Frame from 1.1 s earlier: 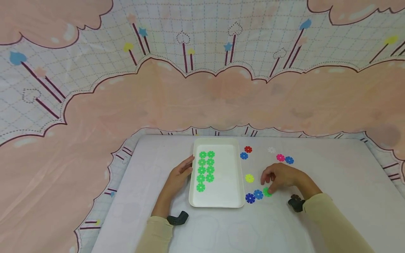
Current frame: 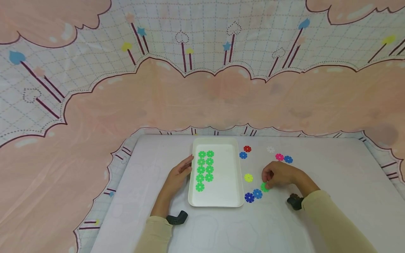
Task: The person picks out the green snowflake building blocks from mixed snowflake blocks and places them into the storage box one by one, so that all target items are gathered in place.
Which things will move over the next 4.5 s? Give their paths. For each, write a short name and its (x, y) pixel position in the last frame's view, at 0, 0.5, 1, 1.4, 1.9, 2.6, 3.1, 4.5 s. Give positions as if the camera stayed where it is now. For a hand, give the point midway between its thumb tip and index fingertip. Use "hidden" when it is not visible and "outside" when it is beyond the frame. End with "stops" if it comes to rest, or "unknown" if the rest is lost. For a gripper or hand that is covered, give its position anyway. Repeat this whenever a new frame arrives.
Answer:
green snowflake block: (265, 187) (264, 184) (260, 182) (253, 180) (237, 177) (214, 180) (210, 185) (209, 187)
right hand: (259, 185) (256, 181) (253, 179) (246, 176) (232, 175) (212, 177) (207, 181) (209, 181)

